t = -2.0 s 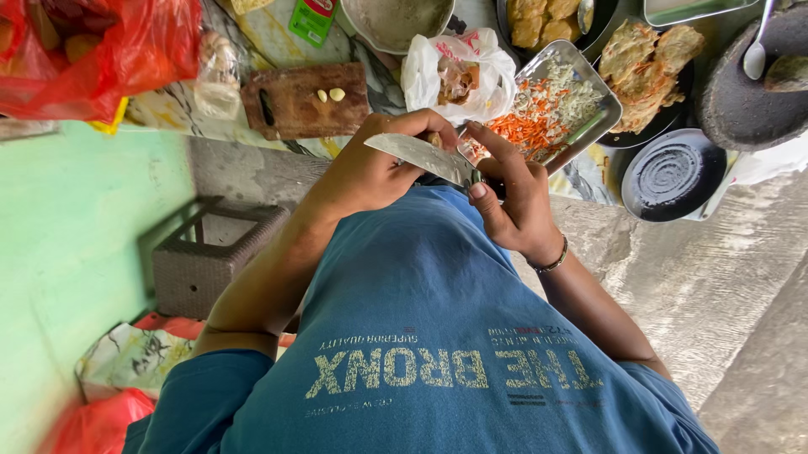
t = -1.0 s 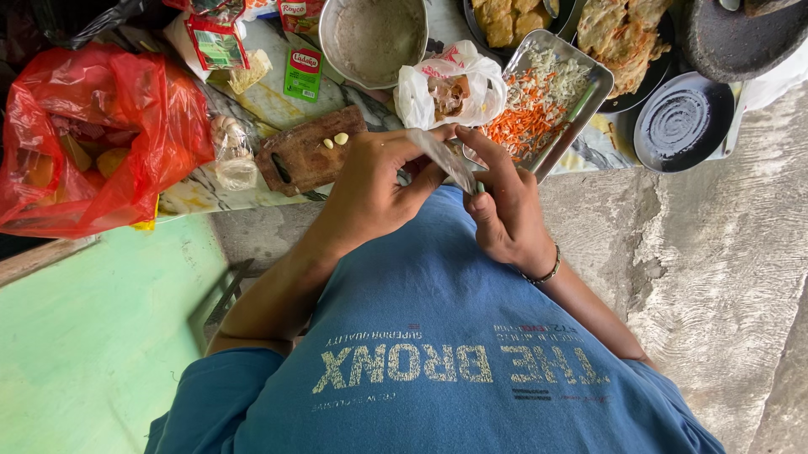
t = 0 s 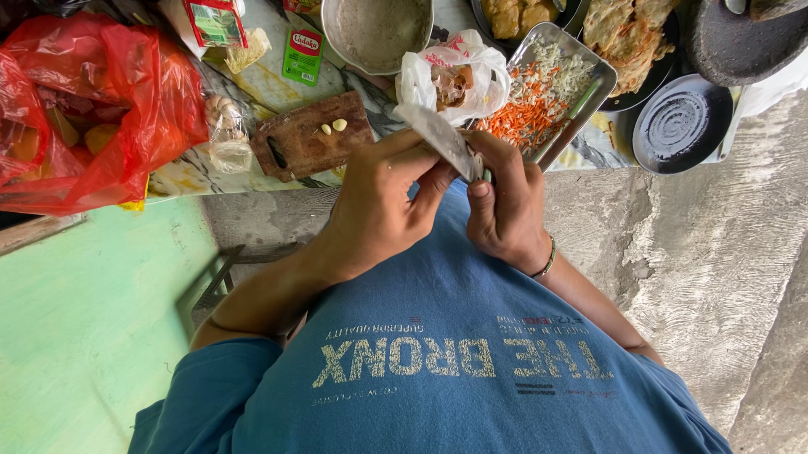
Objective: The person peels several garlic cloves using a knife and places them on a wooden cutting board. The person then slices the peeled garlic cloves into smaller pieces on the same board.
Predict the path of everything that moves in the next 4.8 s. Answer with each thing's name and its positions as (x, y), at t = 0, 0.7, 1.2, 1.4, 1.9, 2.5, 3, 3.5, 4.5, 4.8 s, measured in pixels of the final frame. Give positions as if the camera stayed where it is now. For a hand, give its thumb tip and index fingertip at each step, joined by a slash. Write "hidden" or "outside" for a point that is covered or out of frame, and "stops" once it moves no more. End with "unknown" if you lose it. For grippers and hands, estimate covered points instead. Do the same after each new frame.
kitchen knife: (448, 145) (494, 97) (476, 85) (485, 83) (459, 104) (443, 95) (448, 88) (467, 74) (456, 85) (464, 81)
garlic clove: hidden (455, 112) (443, 103) (423, 85) (425, 101) (441, 107) (442, 105) (438, 93) (448, 96) (446, 97)
left hand: (457, 164)/(460, 151) (454, 110)/(473, 98) (450, 108)/(455, 91) (427, 90)/(433, 66) (429, 111)/(429, 89) (443, 119)/(442, 98) (446, 115)/(445, 98) (433, 98)/(438, 69) (451, 102)/(443, 54) (450, 104)/(443, 55)
right hand: (474, 180)/(472, 132) (515, 121)/(476, 127) (492, 126)/(467, 122) (499, 116)/(474, 118) (466, 113)/(475, 83) (459, 122)/(448, 99) (470, 116)/(456, 99) (485, 104)/(472, 89) (479, 117)/(467, 97) (484, 110)/(464, 100)

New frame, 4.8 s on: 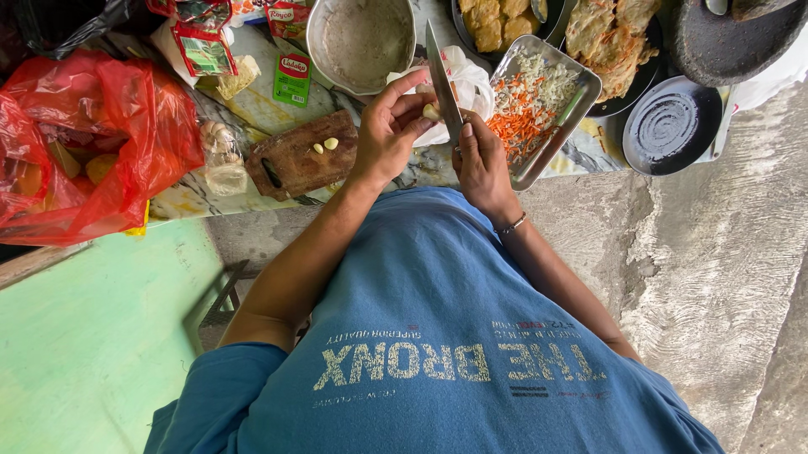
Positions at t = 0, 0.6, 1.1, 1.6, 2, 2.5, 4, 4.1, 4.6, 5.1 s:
kitchen knife: (446, 96) (451, 96) (445, 97) (445, 100) (447, 104) (437, 100) (438, 103) (436, 98) (411, 123) (416, 118)
garlic clove: (431, 112) (434, 115) (427, 109) (421, 102) (419, 106) (418, 109) (413, 124) (410, 126) (416, 124) (418, 128)
left hand: (435, 119)/(424, 72) (426, 114)/(421, 82) (417, 108)/(413, 90) (415, 107)/(409, 94) (413, 110)/(407, 97) (415, 113)/(408, 96) (404, 120)/(398, 97) (402, 123)/(397, 101) (409, 119)/(404, 92) (411, 121)/(406, 95)
right hand: (467, 123)/(447, 114) (472, 124)/(455, 113) (461, 114)/(461, 93) (457, 116)/(457, 114) (459, 119)/(459, 109) (455, 127)/(448, 100) (448, 117)/(457, 88) (451, 118)/(445, 94) (441, 146)/(427, 120) (445, 147)/(430, 123)

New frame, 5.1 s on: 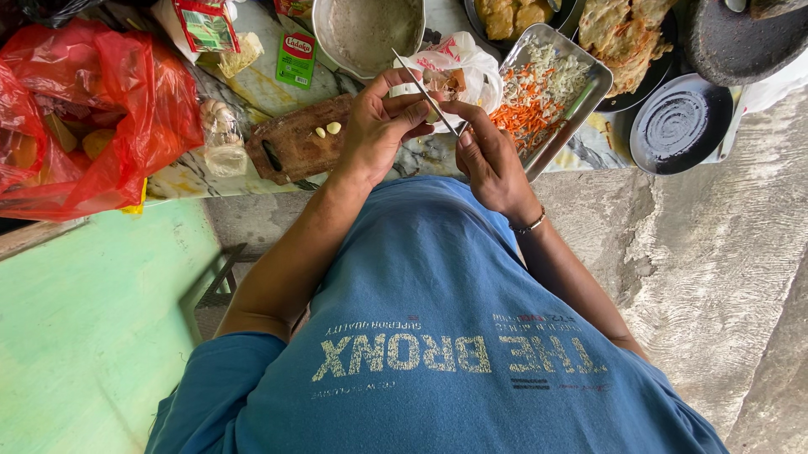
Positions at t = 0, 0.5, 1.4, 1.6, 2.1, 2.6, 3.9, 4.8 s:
kitchen knife: (432, 101) (440, 93) (439, 112) (436, 100) (440, 102) (446, 91) (445, 87) (438, 80)
garlic clove: (432, 112) (430, 109) (435, 113) (434, 110) (435, 112) (437, 111) (438, 107) (417, 105)
left hand: (426, 104)/(421, 77) (422, 103)/(418, 77) (424, 111)/(433, 106) (432, 117)/(440, 105) (432, 110)/(441, 105) (432, 111)/(443, 106) (425, 102)/(438, 107) (404, 98)/(418, 103)
right hand: (461, 132)/(445, 107) (466, 124)/(448, 105) (464, 132)/(451, 107) (463, 131)/(447, 111) (468, 129)/(447, 109) (474, 121)/(455, 105) (474, 119)/(455, 103) (457, 116)/(459, 96)

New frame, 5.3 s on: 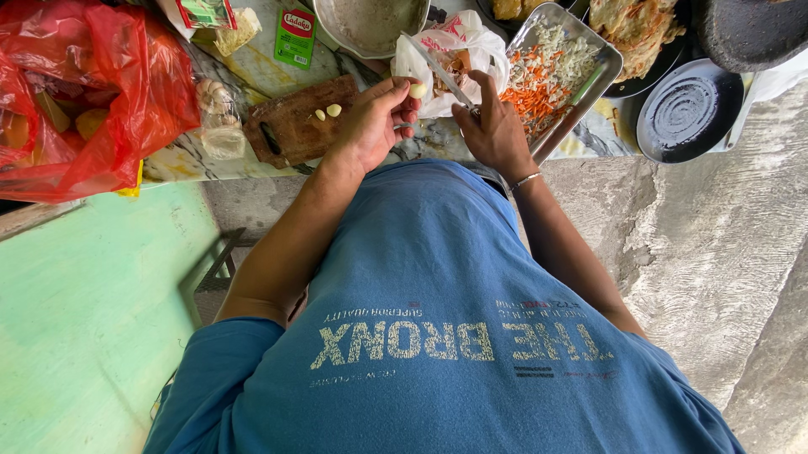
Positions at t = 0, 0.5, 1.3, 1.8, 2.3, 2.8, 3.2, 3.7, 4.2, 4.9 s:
kitchen knife: (444, 78) (481, 66) (426, 90) (427, 93) (425, 92) (449, 74) (482, 65) (493, 62) (426, 133) (379, 157)
garlic clove: (418, 90) (420, 91) (434, 93) (434, 92) (433, 93) (434, 98) (423, 88) (416, 116) (349, 138) (341, 145)
left hand: (403, 85)/(419, 87) (406, 88)/(419, 92) (424, 93)/(436, 82) (425, 91)/(439, 80) (424, 93)/(437, 73) (428, 96)/(436, 76) (417, 86)/(420, 71) (409, 117)/(407, 104) (351, 139)/(344, 135) (343, 154)/(335, 149)
right hand: (457, 107)/(471, 76) (455, 108)/(466, 105) (450, 123)/(452, 90) (454, 127)/(450, 93) (458, 122)/(446, 96) (474, 118)/(462, 88) (466, 111)/(459, 94) (473, 105)/(483, 82) (466, 172)/(456, 130) (395, 189)/(399, 154)

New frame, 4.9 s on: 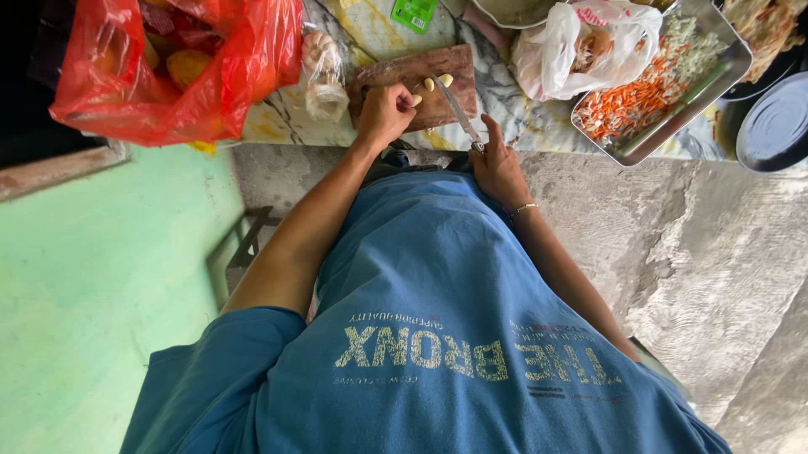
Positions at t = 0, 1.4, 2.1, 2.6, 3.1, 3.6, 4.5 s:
kitchen knife: (461, 116) (476, 96) (472, 63) (469, 62) (518, 53) (538, 66) (535, 74)
garlic clove: (415, 100) (437, 99) (452, 91) (439, 85) (463, 78) (486, 71) (499, 85)
left hand: (416, 110)/(409, 103) (435, 103)/(437, 91) (449, 99)/(454, 77) (437, 96)/(440, 68) (457, 89)/(460, 61) (481, 80)/(489, 53) (497, 97)/(500, 67)
right hand: (472, 154)/(483, 116) (506, 128)/(499, 96) (511, 115)/(496, 72) (503, 127)/(512, 69) (526, 127)/(572, 63) (551, 141)/(555, 81) (537, 147)/(569, 79)

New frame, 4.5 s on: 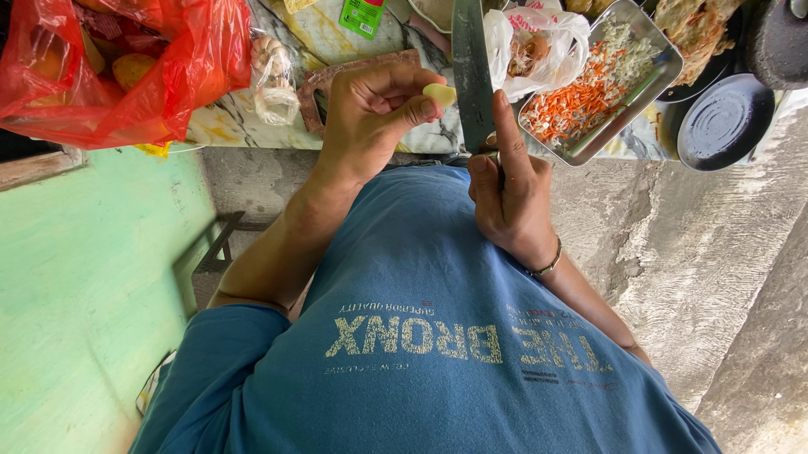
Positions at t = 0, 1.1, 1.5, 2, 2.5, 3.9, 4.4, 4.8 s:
kitchen knife: (473, 86) (469, 107) (439, 97) (404, 85) (399, 111) (441, 119) (448, 117) (437, 125)
garlic clove: (439, 96) (441, 119) (422, 101) hidden hidden (397, 127) stops
left hand: (437, 107)/(439, 78) (432, 126)/(442, 104) (413, 111)/(417, 90) (384, 114)/(375, 96) (361, 124)/(391, 89) (393, 128)/(391, 106) (394, 108)/(387, 88) (393, 131)/(384, 116)
right hand: (480, 156)/(503, 91) (478, 182)/(502, 131) (460, 173)/(468, 117) (418, 129)/(416, 89) (410, 146)/(406, 106) (450, 154)/(452, 120) (457, 156)/(461, 121) (450, 159)/(448, 127)

